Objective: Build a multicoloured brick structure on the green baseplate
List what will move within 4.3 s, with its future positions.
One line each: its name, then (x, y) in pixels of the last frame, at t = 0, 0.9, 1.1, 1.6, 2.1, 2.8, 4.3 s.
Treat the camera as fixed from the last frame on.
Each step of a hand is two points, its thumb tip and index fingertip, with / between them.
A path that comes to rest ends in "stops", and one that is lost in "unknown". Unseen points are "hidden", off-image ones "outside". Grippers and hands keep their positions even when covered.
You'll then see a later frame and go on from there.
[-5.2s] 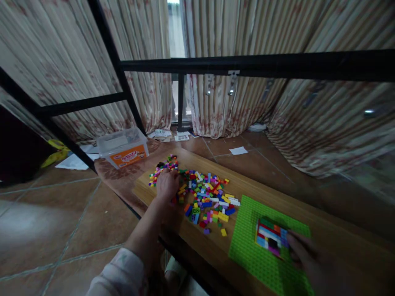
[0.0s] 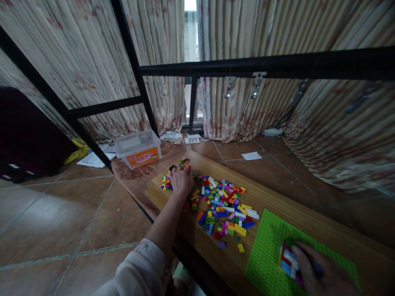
left hand: (190, 173)/(190, 174) (194, 176)/(195, 176) (211, 176)/(211, 178) (290, 261)/(299, 265) (296, 268)/(305, 276) (288, 264)/(297, 250) (287, 259)/(295, 248)

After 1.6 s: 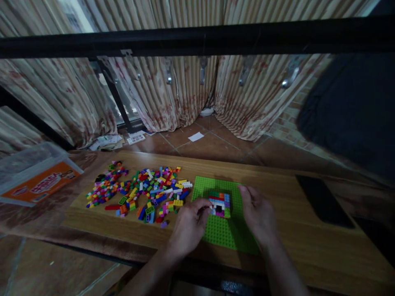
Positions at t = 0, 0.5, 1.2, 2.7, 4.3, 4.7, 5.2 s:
left hand: (209, 209)/(214, 207) (214, 210)/(219, 212) (211, 211)/(214, 198) (208, 208)/(211, 197) (103, 207)/(111, 205) (142, 190)/(146, 187) (158, 189)/(163, 187)
right hand: (243, 186)/(236, 190) (241, 188)/(235, 189) (220, 203)/(220, 191) (226, 197)/(225, 190) (197, 204)/(192, 199) (176, 223)/(166, 217) (166, 235)/(156, 233)

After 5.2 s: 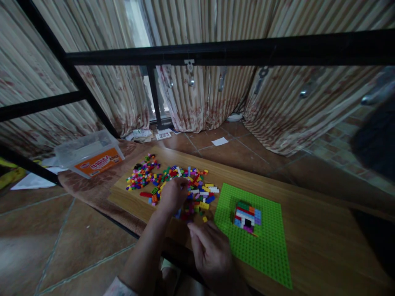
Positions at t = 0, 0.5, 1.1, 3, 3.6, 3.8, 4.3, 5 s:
left hand: (186, 186)/(190, 185) (187, 187)/(190, 185) (201, 187)/(204, 182) (130, 183)/(133, 180) (138, 182)/(140, 179) (139, 182)/(141, 180) (144, 180)/(144, 179) (147, 176)/(145, 177)
right hand: (195, 233)/(186, 228) (202, 233)/(191, 229) (208, 228)/(198, 224) (197, 233)/(191, 227) (195, 234)/(189, 227) (195, 234)/(189, 227) (193, 233)/(188, 227) (195, 229)/(186, 226)

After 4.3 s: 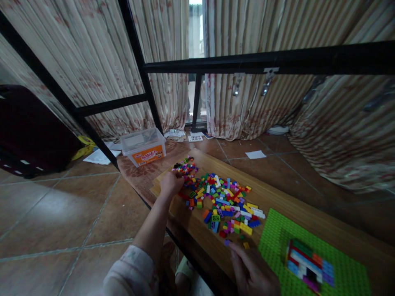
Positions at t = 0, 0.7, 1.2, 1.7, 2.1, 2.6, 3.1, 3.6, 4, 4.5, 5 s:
small white brick: hidden hidden hidden (313, 264) (342, 287) (320, 280) (323, 280) (321, 281) (322, 279) (322, 277) (320, 276)
left hand: (182, 179)/(182, 178) (186, 176)/(183, 177) (186, 172)/(184, 171) (323, 265)/(308, 254) (354, 291)/(338, 284) (285, 246)/(285, 246) (293, 258)/(300, 261) (305, 278)/(323, 284) (310, 289)/(323, 294) (307, 285)/(322, 289) (295, 268)/(306, 271)
right hand: (235, 256)/(228, 246) (238, 252)/(227, 244) (245, 251)/(233, 243) (317, 286)/(316, 268) outside/(336, 286) (331, 289)/(322, 285) (331, 286)/(321, 284) (332, 286)/(320, 285) (329, 285)/(318, 287) (333, 285)/(327, 282) (324, 278)/(325, 277)

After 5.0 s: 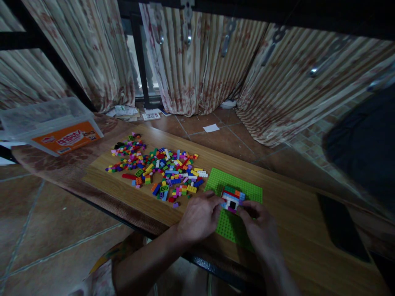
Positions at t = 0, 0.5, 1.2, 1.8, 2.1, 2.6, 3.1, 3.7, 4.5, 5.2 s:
long white brick: (202, 173) (202, 173) (202, 173) (202, 173) (202, 173) (202, 173) (201, 175) (200, 177) (199, 179) (222, 197)
left hand: (221, 207)/(228, 206) (220, 207)/(227, 207) (185, 172)/(190, 168) (174, 170)/(178, 168) (182, 179)/(187, 178) (185, 183)/(192, 181) (187, 179)/(191, 178) (187, 178)/(189, 177) (184, 177)/(186, 176) (220, 198)/(225, 199)
right hand: (239, 206)/(241, 205) (237, 206)/(239, 205) (222, 205)/(221, 203) (197, 200)/(195, 195) (193, 197)/(191, 191) (208, 181)/(205, 173) (204, 177)/(196, 173) (198, 180)/(190, 174) (202, 180)/(197, 181) (223, 203)/(219, 200)

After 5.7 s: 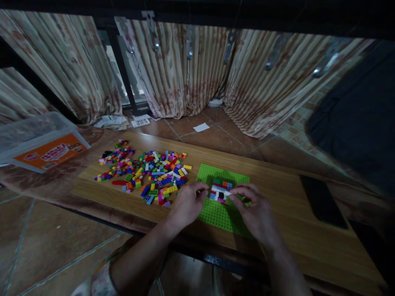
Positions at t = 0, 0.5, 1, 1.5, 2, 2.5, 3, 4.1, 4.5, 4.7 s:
long white brick: (226, 193) (218, 199) stops
left hand: (207, 192)/(212, 191) (212, 197)/(216, 199) (214, 197)/(218, 199) (215, 197)/(218, 199) (213, 197)/(217, 201) (189, 177)/(193, 180) (171, 181)/(179, 180) (170, 172)/(175, 173) (177, 185)/(182, 185) (177, 185)/(183, 184)
right hand: (229, 195)/(227, 196) (223, 200)/(222, 201) (229, 197)/(229, 197) (227, 198)/(229, 198) (227, 198)/(228, 197) (240, 187)/(238, 191) (240, 184)/(240, 187) (230, 185)/(231, 188) (189, 204)/(185, 205) (182, 208)/(177, 211)

